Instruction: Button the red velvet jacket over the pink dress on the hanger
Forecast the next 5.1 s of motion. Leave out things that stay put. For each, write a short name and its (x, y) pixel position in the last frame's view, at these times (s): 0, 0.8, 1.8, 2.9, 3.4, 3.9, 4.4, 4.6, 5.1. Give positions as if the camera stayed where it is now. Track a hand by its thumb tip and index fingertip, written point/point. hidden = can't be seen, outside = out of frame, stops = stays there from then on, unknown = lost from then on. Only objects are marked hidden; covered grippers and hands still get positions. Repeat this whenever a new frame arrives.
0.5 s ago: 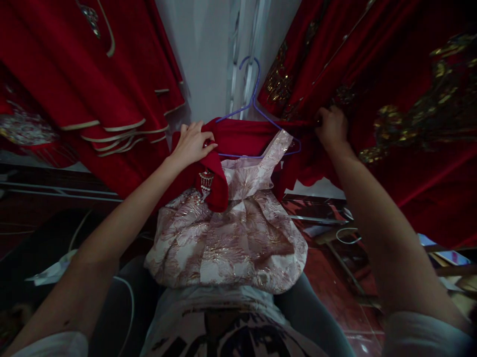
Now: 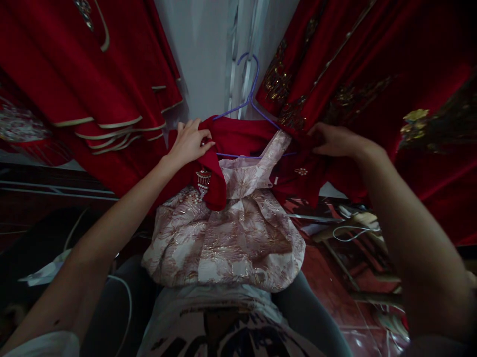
red velvet jacket: (238, 138) (237, 139) (239, 146) (238, 150) (239, 150) (237, 149) (237, 148) (237, 149) (237, 152)
left hand: (216, 144)/(210, 142) (218, 145)/(211, 143) (224, 128)/(221, 126) (238, 161)/(235, 157) (238, 163)/(240, 157) (239, 161)/(242, 159) (241, 162)/(243, 161) (239, 163)/(242, 159) (242, 163)/(245, 157)
right hand: (317, 151)/(307, 137) (279, 138)/(282, 136) (247, 159)/(246, 154) (248, 160)/(240, 151) (248, 157)/(243, 151) (245, 159)/(243, 149) (243, 159)/(240, 149) (237, 171)/(257, 142) (259, 178)/(263, 166)

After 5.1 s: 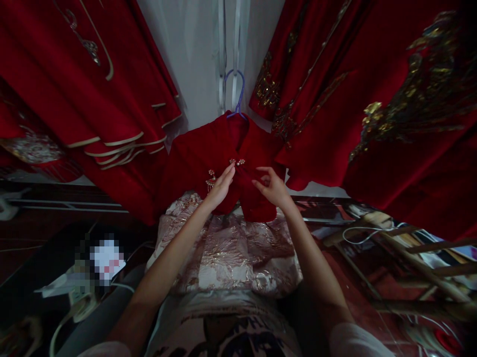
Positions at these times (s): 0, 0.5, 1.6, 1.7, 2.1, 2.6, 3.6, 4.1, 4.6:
left hand: (234, 168)/(238, 163) (219, 181)/(216, 179) (215, 181)/(216, 176) (216, 181)/(216, 175) (215, 180)/(215, 176) (215, 201)/(215, 194) (212, 197)/(211, 194) (215, 202)/(215, 197) (218, 201)/(215, 198)
right hand: (253, 181)/(256, 170) (249, 195)/(245, 181) (222, 176)/(218, 174) (221, 176)/(217, 174) (221, 176)/(217, 175) (238, 197)/(233, 195) (219, 206)/(220, 198) (224, 196)/(223, 194) (220, 199)/(217, 197)

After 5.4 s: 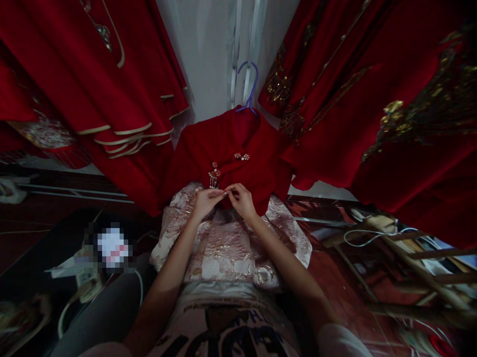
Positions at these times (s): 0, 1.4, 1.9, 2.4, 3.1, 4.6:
red velvet jacket: (233, 157) (234, 157) (235, 157) (236, 156) (239, 158) (240, 164)
left hand: (225, 196)/(224, 193) (217, 178)/(216, 179) (217, 172)/(220, 170) (223, 168)/(227, 168) (246, 160)/(247, 158) (245, 157)/(247, 155)
right hand: (229, 191)/(225, 191) (230, 202)/(232, 198) (238, 203)/(237, 198) (239, 203)/(239, 198) (253, 211)/(247, 207) (268, 166)/(264, 164)

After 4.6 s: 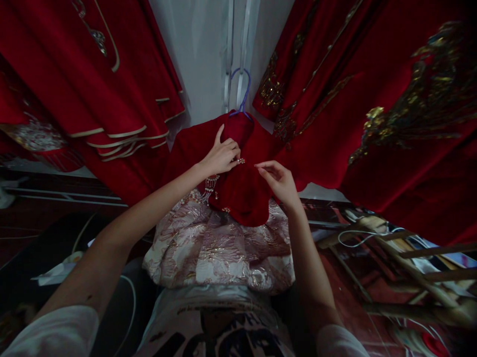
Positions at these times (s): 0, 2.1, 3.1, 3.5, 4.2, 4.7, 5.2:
red velvet jacket: (234, 167) (235, 151) (188, 178) stops
pink brocade dress: (224, 242) (229, 226) (228, 237) (227, 232) (227, 229) stops
left hand: (239, 160)/(241, 158) (190, 130)/(188, 142) (219, 175)/(221, 177) (238, 172)/(235, 174) (235, 175)/(235, 177) (242, 176)/(242, 178) (171, 144)/(174, 147)
right hand: (260, 169)/(257, 166) (280, 127)/(277, 143) (265, 181)/(265, 184) (266, 157)/(265, 159) (300, 157)/(299, 159) (281, 138)/(282, 141) (278, 139)/(276, 143)

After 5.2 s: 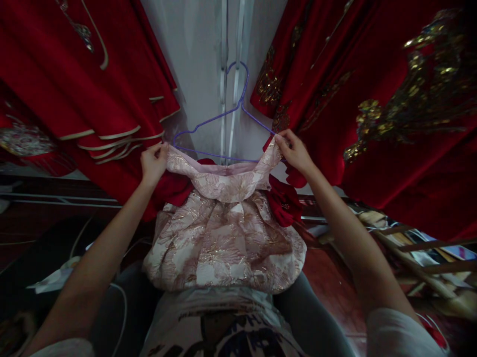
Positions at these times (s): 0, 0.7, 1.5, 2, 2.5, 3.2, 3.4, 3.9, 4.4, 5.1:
red velvet jacket: (177, 186) (177, 186) (177, 186) (178, 169) (213, 153) (226, 139) (226, 139) (224, 139) (220, 149) (224, 158)
pink brocade dress: (227, 228) (227, 226) (227, 227) (226, 226) (227, 229) (223, 245) stops
left hand: (166, 144)/(170, 147) (168, 140)/(170, 147) (177, 144)/(180, 146) (173, 127)/(173, 130) (223, 121)/(224, 130) (223, 152)/(226, 154) (219, 152)/(220, 157) (209, 154)/(208, 162) (223, 172)/(225, 177) (228, 182)/(224, 175)
right hand: (277, 136)/(275, 140) (277, 136)/(275, 139) (279, 134)/(277, 139) (279, 135)/(277, 139) (277, 138)/(280, 142) (259, 137)/(262, 132) (278, 131)/(280, 118) (315, 151)/(314, 140) (246, 167)/(249, 156) (234, 175)/(240, 168)

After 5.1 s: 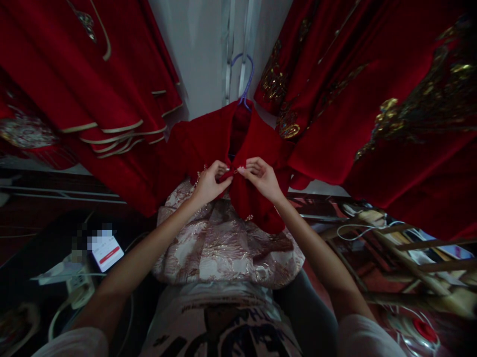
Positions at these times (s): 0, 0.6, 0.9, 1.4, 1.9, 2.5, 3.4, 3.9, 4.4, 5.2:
left hand: (232, 178)/(228, 172) (236, 168)/(237, 164) (236, 165)/(238, 163) (236, 168)/(237, 167) (235, 165)/(234, 170) (240, 163)/(240, 165) (221, 180)/(222, 180) (230, 183)/(230, 181) (225, 173)/(223, 174) (215, 177)/(212, 168)
right hand: (239, 171)/(245, 165) (239, 160)/(243, 158) (239, 158)/(243, 158) (239, 158)/(243, 159) (239, 161)/(242, 159) (241, 157)/(245, 160) (226, 192)/(229, 185) (234, 178)/(236, 159) (231, 179)/(237, 171) (224, 174)/(225, 171)

